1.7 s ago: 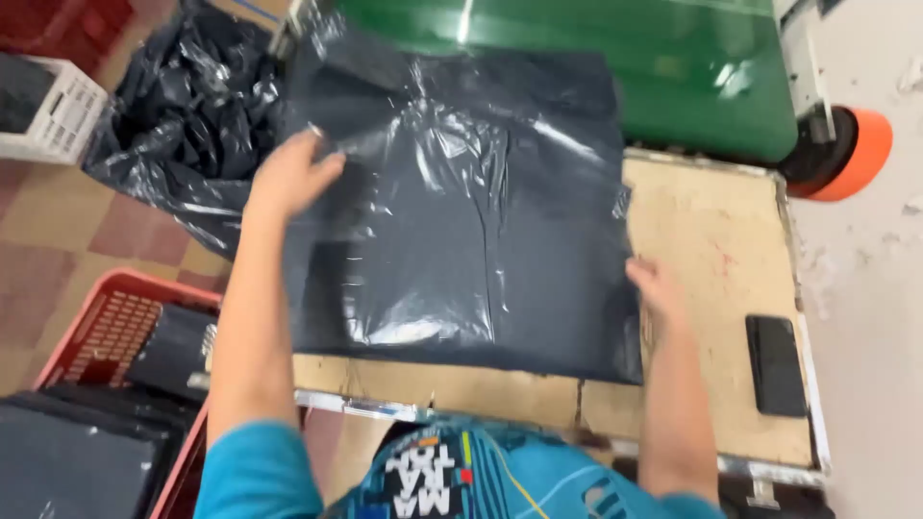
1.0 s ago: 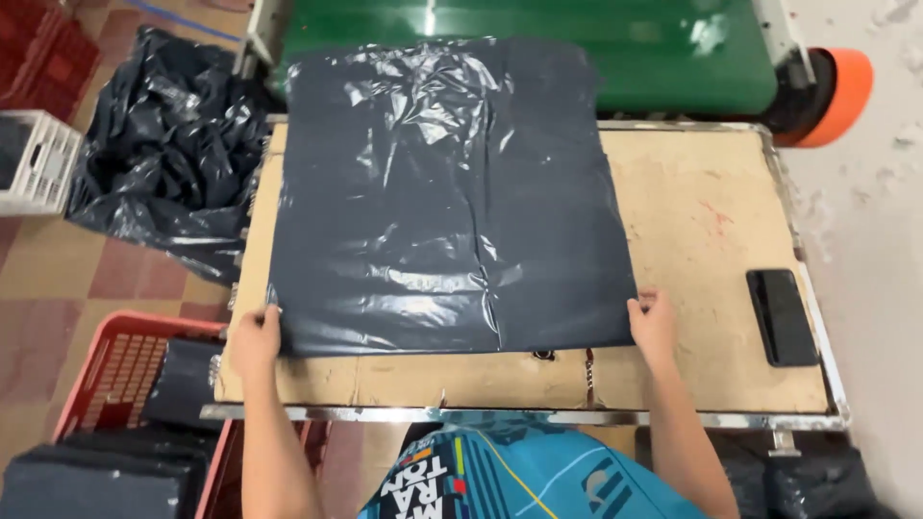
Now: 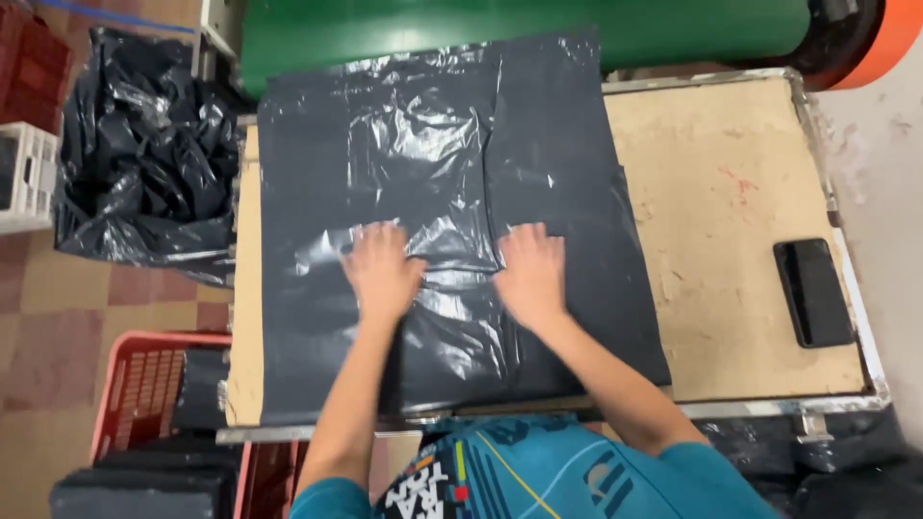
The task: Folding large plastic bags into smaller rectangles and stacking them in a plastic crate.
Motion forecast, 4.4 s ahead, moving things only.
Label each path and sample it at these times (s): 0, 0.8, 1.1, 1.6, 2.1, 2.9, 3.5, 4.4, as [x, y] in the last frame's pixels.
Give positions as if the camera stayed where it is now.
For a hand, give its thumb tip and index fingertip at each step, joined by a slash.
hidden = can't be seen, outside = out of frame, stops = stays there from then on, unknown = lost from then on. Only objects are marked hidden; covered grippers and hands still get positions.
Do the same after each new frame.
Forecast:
black plastic bag: [450, 238] [450, 204] [449, 193] [455, 189] [474, 165] [473, 166] [452, 199] [431, 246]
left hand: [420, 260]/[397, 224] [481, 154]/[482, 154] [497, 114]/[500, 123] [506, 95]/[503, 84] [493, 82]/[515, 79] [523, 146]/[518, 103] [498, 172]/[494, 129] [333, 211]/[318, 196]
right hand: [499, 273]/[504, 241] [555, 123]/[561, 127] [588, 108]/[586, 110] [581, 100]/[578, 104] [588, 93]/[609, 62] [608, 18]/[608, 16] [517, 158]/[515, 129] [601, 157]/[590, 168]

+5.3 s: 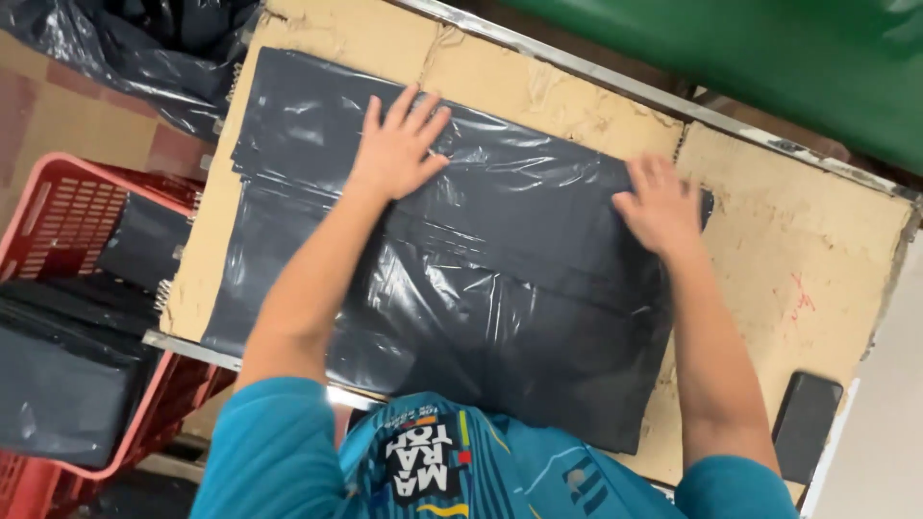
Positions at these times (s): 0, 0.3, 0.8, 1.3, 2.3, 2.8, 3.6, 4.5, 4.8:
black plastic bag: [454, 252] [460, 251] [484, 296] [486, 316] [483, 306] [504, 345] [552, 353] [567, 380] [529, 445]
left hand: [447, 159]/[447, 110] [339, 87]/[336, 64] [250, 229]/[244, 227] [440, 321]/[443, 288] [328, 337]/[332, 327] [423, 295]/[431, 310] [442, 303]/[429, 305] [575, 335]/[569, 328] [474, 482]/[474, 425]
right hand: [619, 196]/[629, 164] [666, 180]/[669, 173] [739, 335]/[732, 340] [510, 345]/[533, 310] [371, 369]/[389, 321] [492, 408]/[482, 383] [530, 447]/[544, 460] [624, 367]/[708, 341] [617, 362]/[623, 369]

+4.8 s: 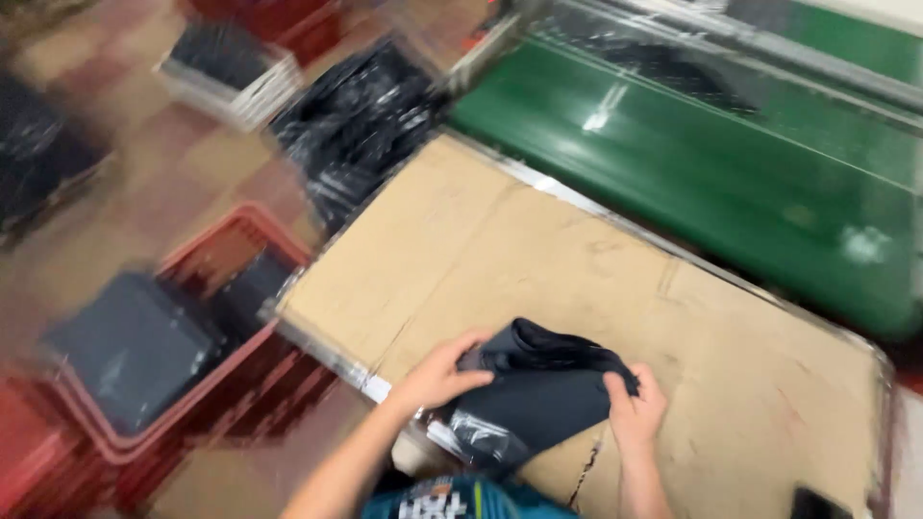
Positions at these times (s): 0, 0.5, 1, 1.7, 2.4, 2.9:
black plastic bag: [534, 392] [301, 350] [192, 307] [246, 288] [255, 285] [274, 273]
left hand: [492, 375]/[500, 337] [173, 357]/[176, 353] [76, 313]/[82, 329] [183, 274]/[184, 278] [225, 269]/[218, 282] [234, 258]/[240, 258]
right hand: [611, 373]/[616, 380] [332, 388]/[340, 340] [211, 307]/[222, 291] [268, 266]/[273, 263] [262, 271]/[272, 274] [295, 256]/[296, 237]

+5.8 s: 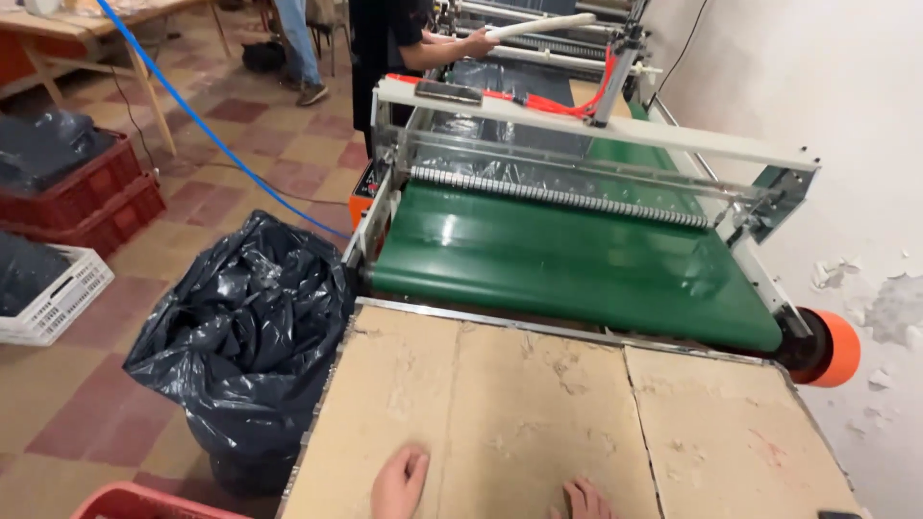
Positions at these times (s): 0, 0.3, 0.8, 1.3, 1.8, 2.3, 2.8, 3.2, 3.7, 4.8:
black plastic bag: hidden [499, 195] [498, 248] [546, 342] outside [552, 449] [503, 413] [507, 426] [519, 438] [540, 482]
left hand: [424, 457]/[423, 462] [467, 376]/[465, 378] [452, 306]/[468, 305] [462, 415]/[456, 402] outside [470, 378]/[429, 380] outside outside [346, 474]/[332, 464] outside
right hand: [551, 509]/[564, 481] [553, 511]/[565, 485] [549, 504]/[563, 482] [577, 508]/[574, 491] outside [795, 463]/[788, 434] [676, 518]/[690, 517] outside [700, 513]/[704, 513] outside

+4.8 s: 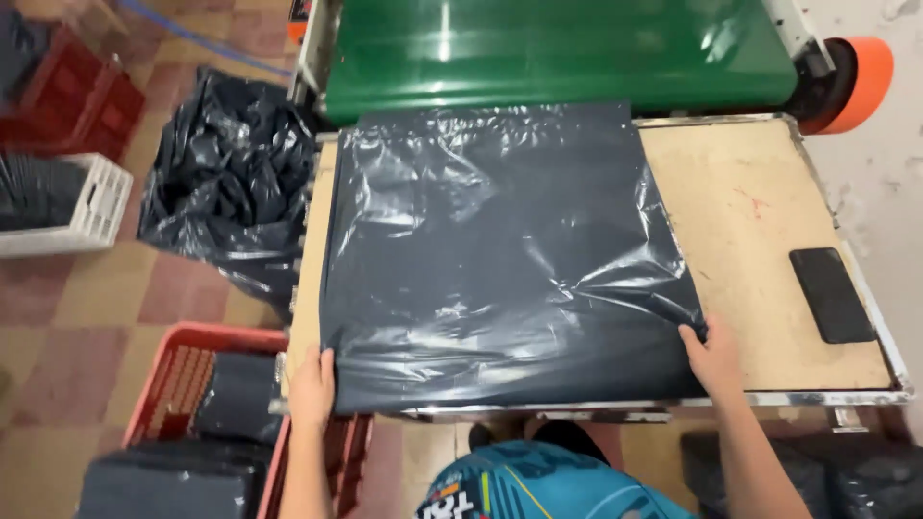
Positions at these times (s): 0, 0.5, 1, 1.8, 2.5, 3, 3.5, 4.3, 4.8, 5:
black plastic bag: [498, 262] [501, 254] [499, 251] [499, 275] [483, 280] [501, 289] [481, 276] [490, 293] stops
left hand: [329, 351]/[325, 348] [465, 254]/[447, 228] [509, 226]/[492, 199] [384, 240]/[371, 241] [457, 207]/[442, 182] [364, 204]/[370, 192] [339, 313]/[336, 308] [435, 340]/[399, 304] [488, 287]/[472, 252] [391, 290]/[352, 268]
right hand: [685, 324]/[692, 329] [636, 228]/[661, 210] [605, 146]/[629, 137] [652, 219]/[644, 220] [530, 218]/[531, 185] [627, 195]/[627, 189] [700, 288]/[700, 287] [572, 314]/[592, 274] [533, 278]/[546, 237] [634, 259]/[671, 236]

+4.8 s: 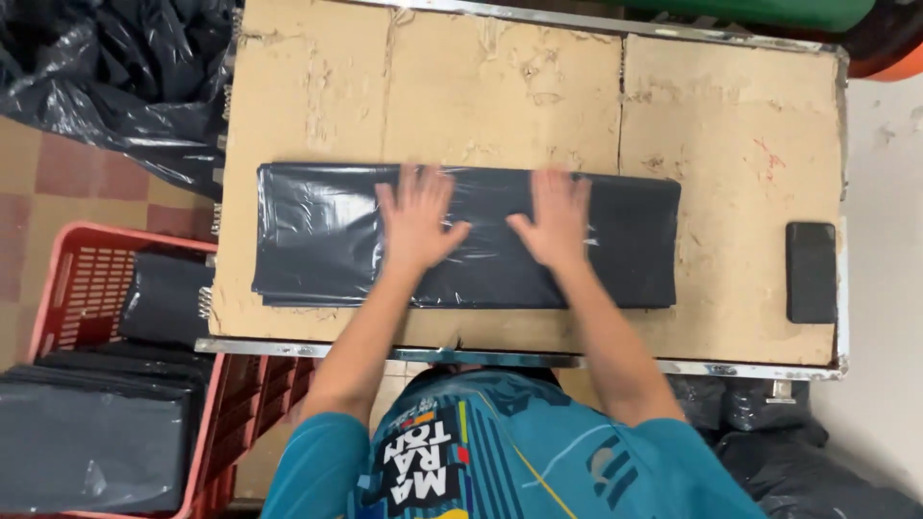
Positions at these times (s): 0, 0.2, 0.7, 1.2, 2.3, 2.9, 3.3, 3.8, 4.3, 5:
black plastic bag: [469, 238] [465, 236] [484, 239] [566, 263] [588, 331] [224, 470] outside [128, 313] [170, 315] [179, 311]
left hand: [461, 222]/[446, 178] [343, 215]/[294, 181] [376, 315]/[381, 315] [453, 215]/[455, 230] [567, 371]/[567, 346] outside outside [67, 338]/[66, 344] [132, 327]/[130, 333] [145, 322]/[132, 339]
right hand: [513, 215]/[537, 169] [629, 207]/[676, 185] [419, 325]/[416, 275] [555, 324]/[527, 319] [641, 304]/[633, 279] [358, 379]/[326, 332] [121, 310]/[67, 245] [195, 280]/[186, 266] [193, 286]/[197, 268] [215, 289]/[212, 265]

